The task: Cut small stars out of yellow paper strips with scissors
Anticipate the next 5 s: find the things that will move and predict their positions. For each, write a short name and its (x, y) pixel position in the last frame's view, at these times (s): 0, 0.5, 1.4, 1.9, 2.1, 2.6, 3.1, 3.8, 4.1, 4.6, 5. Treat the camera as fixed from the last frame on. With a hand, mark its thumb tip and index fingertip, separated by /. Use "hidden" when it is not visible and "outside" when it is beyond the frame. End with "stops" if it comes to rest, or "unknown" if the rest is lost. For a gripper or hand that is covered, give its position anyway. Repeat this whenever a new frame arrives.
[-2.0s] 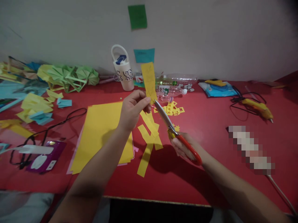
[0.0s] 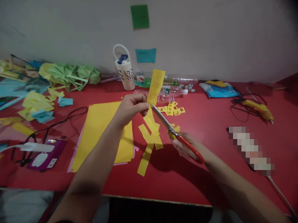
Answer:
yellow paper strip: (156, 87) (156, 87) (151, 83) (145, 88) (145, 87) (146, 87) (144, 89) (144, 90) (145, 88) (160, 81) (167, 87)
left hand: (149, 106)/(143, 110) (148, 106)/(142, 110) (153, 104)/(148, 109) (158, 106)/(156, 112) (158, 105)/(155, 112) (157, 105)/(155, 112) (158, 104)/(157, 110) (159, 105)/(157, 112) (157, 104)/(155, 111) (151, 99)/(149, 106) (153, 102)/(151, 106)
right hand: (168, 140)/(177, 147) (167, 140)/(177, 146) (171, 138)/(177, 146) (174, 140)/(176, 146) (174, 139)/(175, 145) (174, 137)/(174, 146) (172, 136)/(173, 146) (171, 136)/(175, 145) (172, 137)/(177, 145) (169, 138)/(177, 145) (173, 139)/(177, 146)

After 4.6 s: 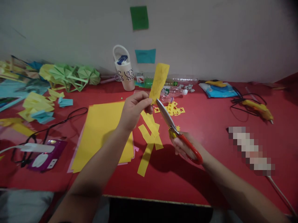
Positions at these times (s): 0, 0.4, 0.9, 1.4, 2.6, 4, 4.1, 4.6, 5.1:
yellow paper strip: (159, 82) (166, 87) (167, 89) (167, 90) (172, 102) (171, 101) (171, 101) (169, 100) (169, 97)
right hand: (169, 138)/(177, 146) (173, 139)/(176, 147) (175, 141)/(177, 148) (171, 139)/(177, 148) (172, 141)/(175, 147) (172, 139)/(177, 148) (172, 139)/(177, 148) (171, 139)/(176, 147) (168, 139)/(175, 147)

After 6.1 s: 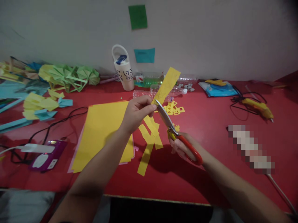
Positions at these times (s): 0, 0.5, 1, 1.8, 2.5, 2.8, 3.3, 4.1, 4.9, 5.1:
yellow paper strip: (167, 85) (166, 85) (168, 88) (169, 106) (168, 114) (169, 115) (169, 116) (166, 114) (161, 114) (160, 114)
left hand: (157, 106)/(150, 114) (157, 105)/(151, 113) (154, 107)/(150, 112) (151, 101)/(149, 102) (150, 104)/(150, 106) (151, 104)/(151, 107) (152, 105)/(151, 107) (155, 107)/(152, 109) (152, 104)/(151, 108) (152, 104)/(150, 108)

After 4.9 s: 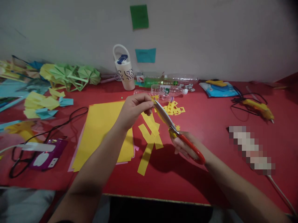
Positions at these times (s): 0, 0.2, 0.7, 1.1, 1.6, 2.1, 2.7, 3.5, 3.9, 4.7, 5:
red-handled scissors: (177, 132) (177, 133) (177, 132) (176, 132) (176, 132) (176, 132) (177, 132) (176, 132) (187, 121) (195, 112) (191, 113)
yellow paper strip: (162, 113) (161, 114) (161, 114) (162, 113) (168, 109) (170, 107) (170, 105) (171, 107) (164, 115) (185, 123) (182, 122)
left hand: (153, 104)/(151, 108) (152, 104)/(151, 108) (153, 104)/(151, 108) (152, 104)/(150, 109) (153, 105)/(150, 106) (158, 107)/(151, 109) (160, 107)/(151, 110) (158, 107)/(153, 109) (155, 110)/(150, 111) (167, 128)/(167, 130) (174, 126)/(170, 128)
right hand: (169, 138)/(174, 145) (168, 138)/(174, 145) (169, 138)/(174, 145) (168, 138)/(174, 145) (170, 138)/(176, 145) (172, 139)/(176, 146) (170, 137)/(177, 145) (168, 137)/(175, 144) (174, 127)/(180, 133) (180, 116)/(187, 122) (178, 117)/(184, 123)

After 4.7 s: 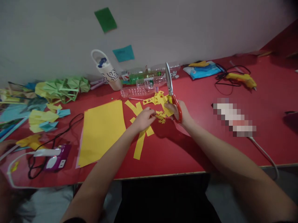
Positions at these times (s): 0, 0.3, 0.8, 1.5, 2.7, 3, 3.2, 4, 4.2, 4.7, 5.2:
red-handled scissors: (172, 96) (170, 97) (159, 106) (159, 121) (158, 124) stops
yellow paper strip: (166, 108) (163, 108) (155, 119) (136, 113) stops
left hand: (155, 116)/(155, 118) (158, 113)/(156, 115) (153, 116)/(150, 119) (137, 109)/(135, 115) (137, 112)/(134, 119) stops
right hand: (160, 102)/(168, 106) (159, 103)/(166, 108) (150, 115)/(160, 118) (152, 131)/(164, 130) (154, 132)/(167, 135) (155, 130)/(168, 135) (155, 131)/(168, 135) (152, 131)/(167, 135) stops

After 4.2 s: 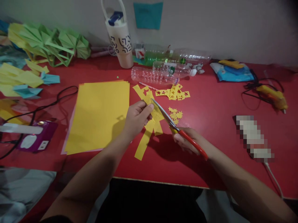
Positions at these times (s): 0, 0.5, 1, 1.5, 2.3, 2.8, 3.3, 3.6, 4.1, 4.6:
yellow paper strip: (153, 107) (153, 107) (153, 107) (153, 106) (155, 106) (155, 107) (155, 107) (155, 108) (152, 108) (145, 103)
left hand: (152, 105)/(147, 115) (153, 105)/(147, 115) (152, 105)/(147, 115) (152, 105)/(146, 115) (151, 105)/(149, 112) (152, 107)/(149, 113) (153, 107)/(149, 112) (152, 106)/(149, 112) (148, 104)/(145, 107) (149, 103)/(145, 101)

